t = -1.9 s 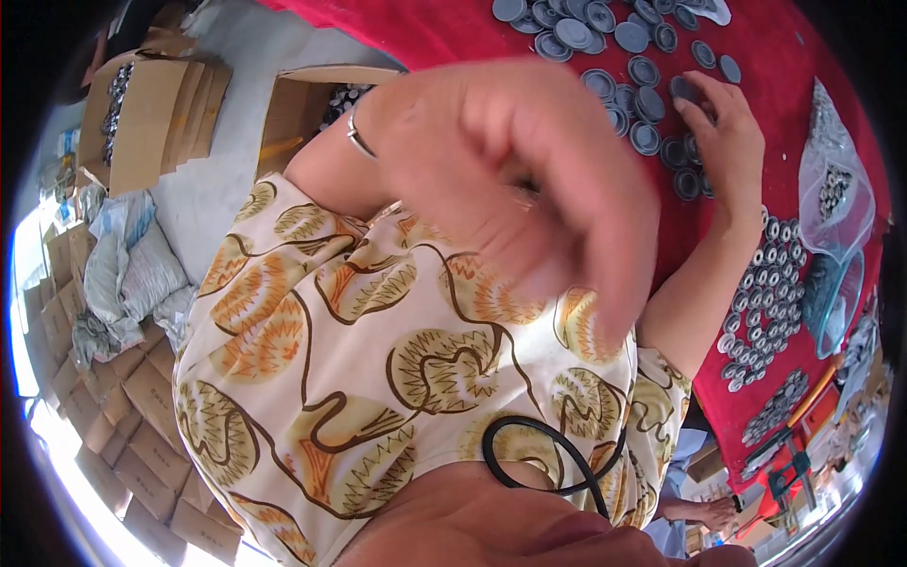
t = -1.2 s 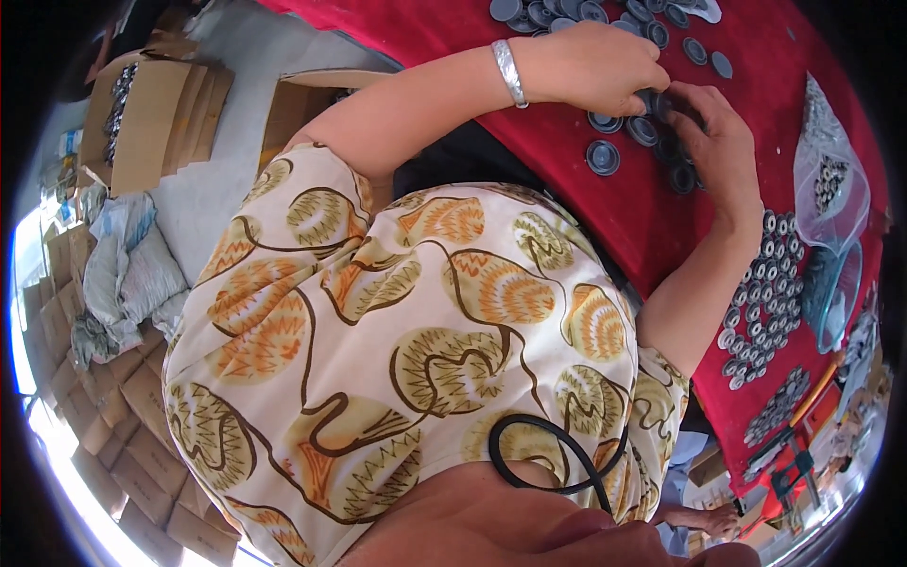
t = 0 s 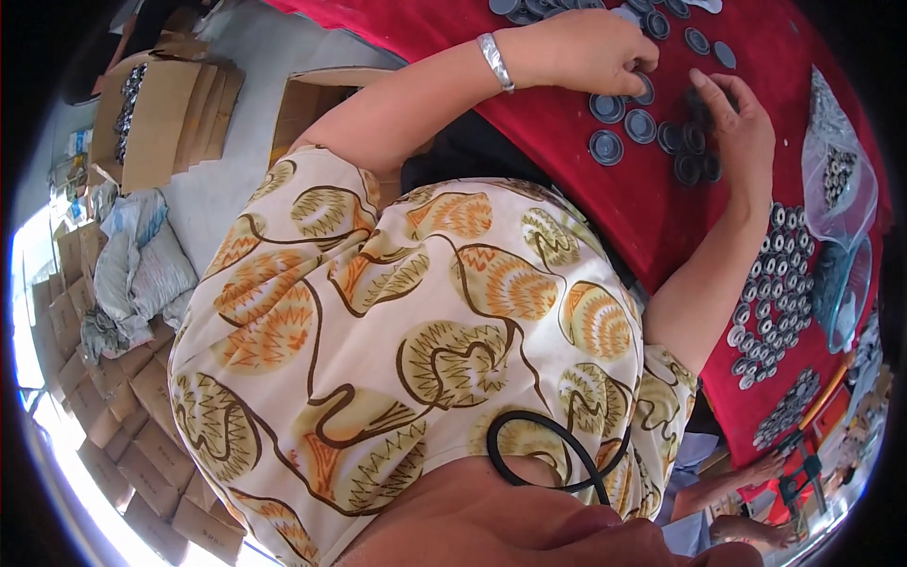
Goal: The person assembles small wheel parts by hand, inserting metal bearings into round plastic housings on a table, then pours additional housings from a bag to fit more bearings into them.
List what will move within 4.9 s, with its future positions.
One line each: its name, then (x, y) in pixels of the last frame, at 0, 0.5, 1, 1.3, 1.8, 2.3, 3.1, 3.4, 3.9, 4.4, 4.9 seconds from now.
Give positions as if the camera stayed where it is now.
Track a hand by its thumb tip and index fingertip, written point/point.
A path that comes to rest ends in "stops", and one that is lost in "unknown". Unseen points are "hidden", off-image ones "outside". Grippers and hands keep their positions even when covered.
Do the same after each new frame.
stack of gray plastic wheel housings: (697, 102) (700, 110) (668, 105) (734, 111) (709, 107) hidden hidden (635, 71) (712, 91) (710, 82) (697, 92)
left hand: (646, 79)/(641, 68) (640, 32)/(638, 36) (581, 92)/(583, 80) (616, 77)/(618, 69) (564, 4)/(568, 1) (581, 33)/(591, 27) (523, 18)/(534, 15) outside (601, 11)/(591, 0) (611, 1)/outside (598, 37)/(617, 19)
right hand: (696, 71)/(704, 76) (696, 70)/(685, 64) (661, 106)/(664, 78) (736, 92)/(718, 71) (708, 79)/(693, 54) (647, 84)/(643, 62) (609, 46)/(591, 23) (639, 80)/(629, 47) (705, 57)/(686, 39) (714, 42)/(690, 22) (695, 40)/(685, 42)

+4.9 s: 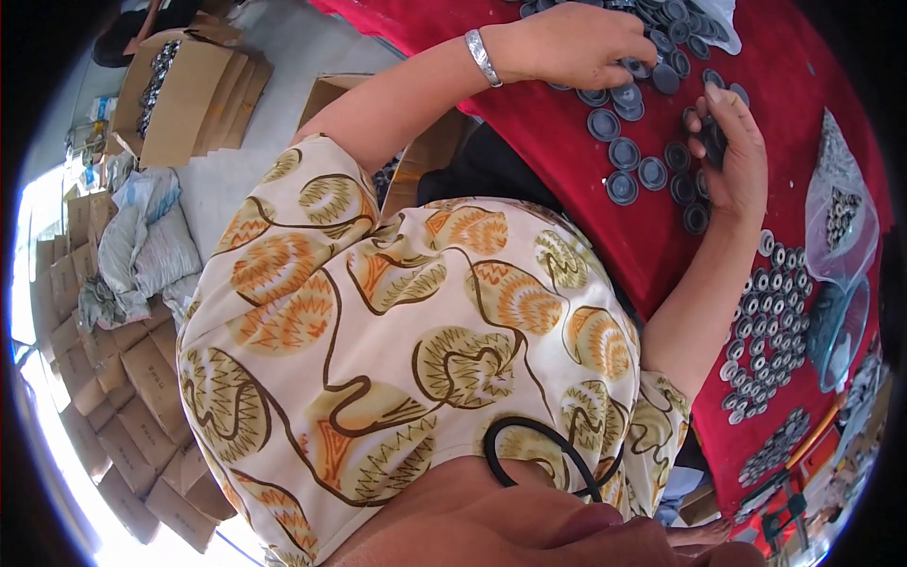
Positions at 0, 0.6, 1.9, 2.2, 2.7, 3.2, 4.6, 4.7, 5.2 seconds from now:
stack of gray plastic wheel housings: (713, 139) (691, 140) hidden hidden hidden hidden hidden hidden hidden
round gray plastic wheel housing: (635, 67) (654, 59) hidden hidden hidden hidden hidden hidden hidden
stack of gray plastic wheel housings: hidden hidden hidden hidden (713, 113) (708, 128) (710, 142) (701, 130) hidden
round gray plastic wheel housing: hidden hidden hidden hidden hidden hidden (693, 81) (700, 101) hidden
left hand: (628, 78)/(647, 63) (643, 41)/(650, 63) (626, 62)/(632, 46) (628, 56)/(628, 44) (659, 83)/(668, 65) (726, 113)/(736, 88) (683, 64)/(692, 68) (706, 94)/(708, 91) (688, 38)/(683, 26)
right hand: (716, 90)/(707, 90) (685, 88)/(671, 67) (870, 290)/(881, 298) (698, 116)/(705, 93) (706, 110)/(701, 93) (738, 98)/(705, 78) (723, 100)/(708, 90) (713, 96)/(701, 87) (860, 311)/(864, 324)

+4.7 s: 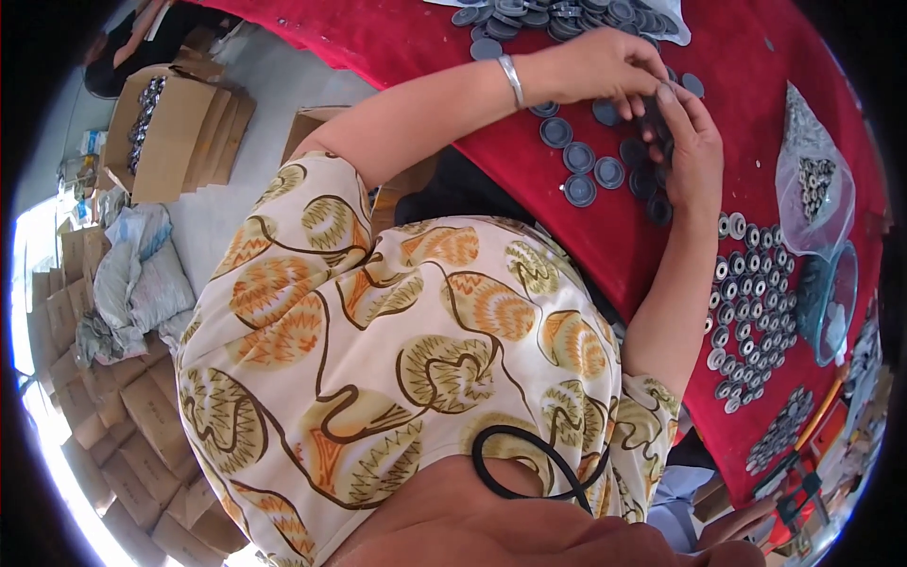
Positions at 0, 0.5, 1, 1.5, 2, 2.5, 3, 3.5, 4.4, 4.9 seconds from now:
handful of gray plastic wheel housings: hidden hidden (636, 37) (640, 24) outside (610, 6) (615, 16) (645, 53) (623, 15) (632, 23)
round gray plastic wheel housing: (692, 86) (692, 86) (692, 86) (712, 110) hidden hidden hidden hidden hidden hidden
left hand: (660, 88)/(663, 86) (638, 37)/(633, 26) (631, 27)/(642, 28) (632, 11)/(649, 15) outside outside outside/(644, 6) (657, 14)/(672, 35) outside/(652, 8) outside/(664, 16)
right hand: (665, 89)/(654, 83) (850, 278)/(856, 290) (717, 103)/(719, 85) (714, 98)/(703, 89) (680, 39)/(686, 22) (717, 111)/(724, 93) (738, 113)/(740, 105) (691, 41)/(688, 28) (720, 62)/(718, 45) (712, 78)/(724, 69)

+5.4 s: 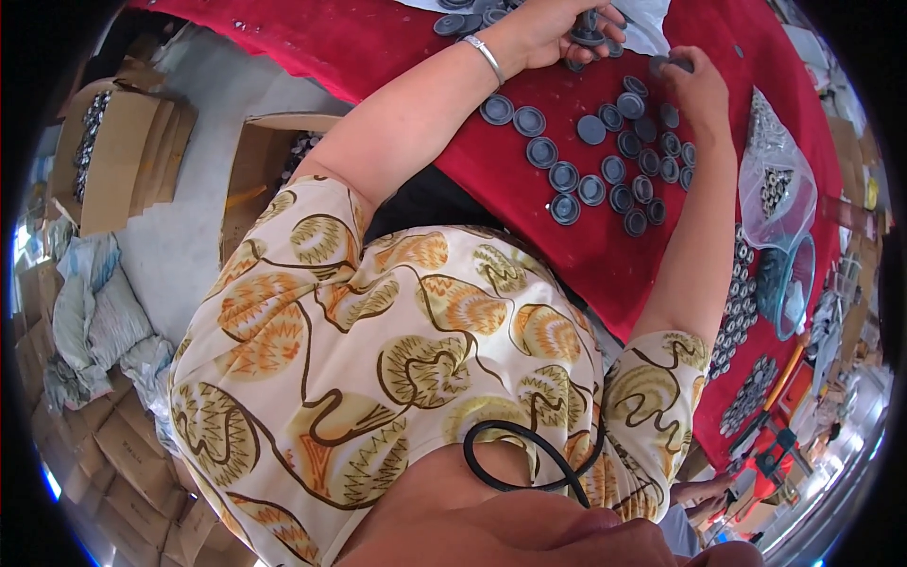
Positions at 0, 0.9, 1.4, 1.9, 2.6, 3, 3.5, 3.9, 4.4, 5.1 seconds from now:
handful of gray plastic wheel housings: (587, 28) (579, 21) (567, 9) (564, 3) outside outside outside (564, 1) (685, 115) hidden
left hand: outside/(621, 25) outside/(612, 14) outside outside outside outside outside outside (699, 127)/(711, 105) (599, 10)/(605, 10)
right hand: (657, 60)/(667, 51) (634, 78)/(638, 66) (609, 68)/(613, 48) (587, 68)/(595, 46) (574, 58)/(577, 41) (612, 41)/(623, 36) (588, 30)/(598, 7) (641, 36)/(639, 28) (695, 101)/(681, 74) (813, 272)/(812, 274)

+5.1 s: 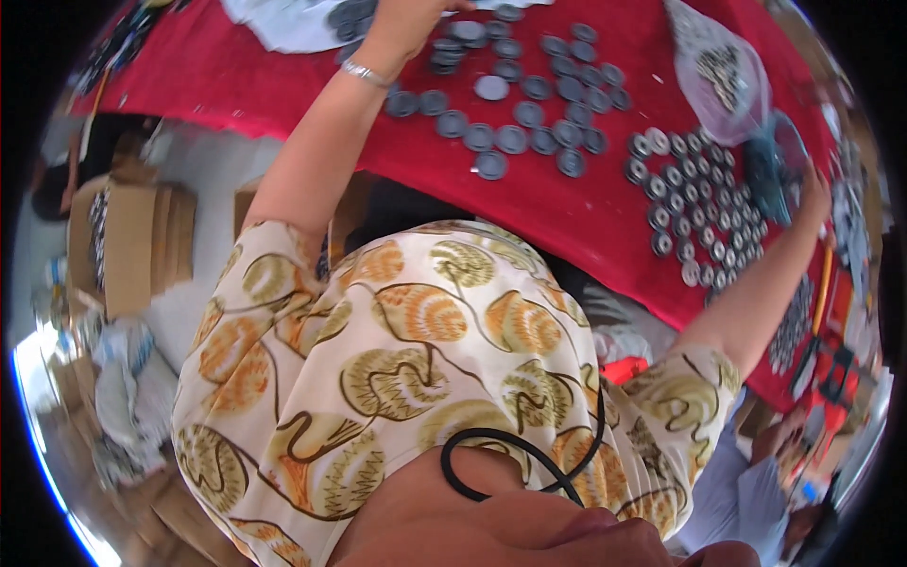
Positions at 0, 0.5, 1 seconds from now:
left hand: outside (465, 23)/(458, 20) (465, 6)/(469, 7)
right hand: (807, 146)/(808, 149) (581, 28)/(571, 16) (558, 47)/(555, 37)

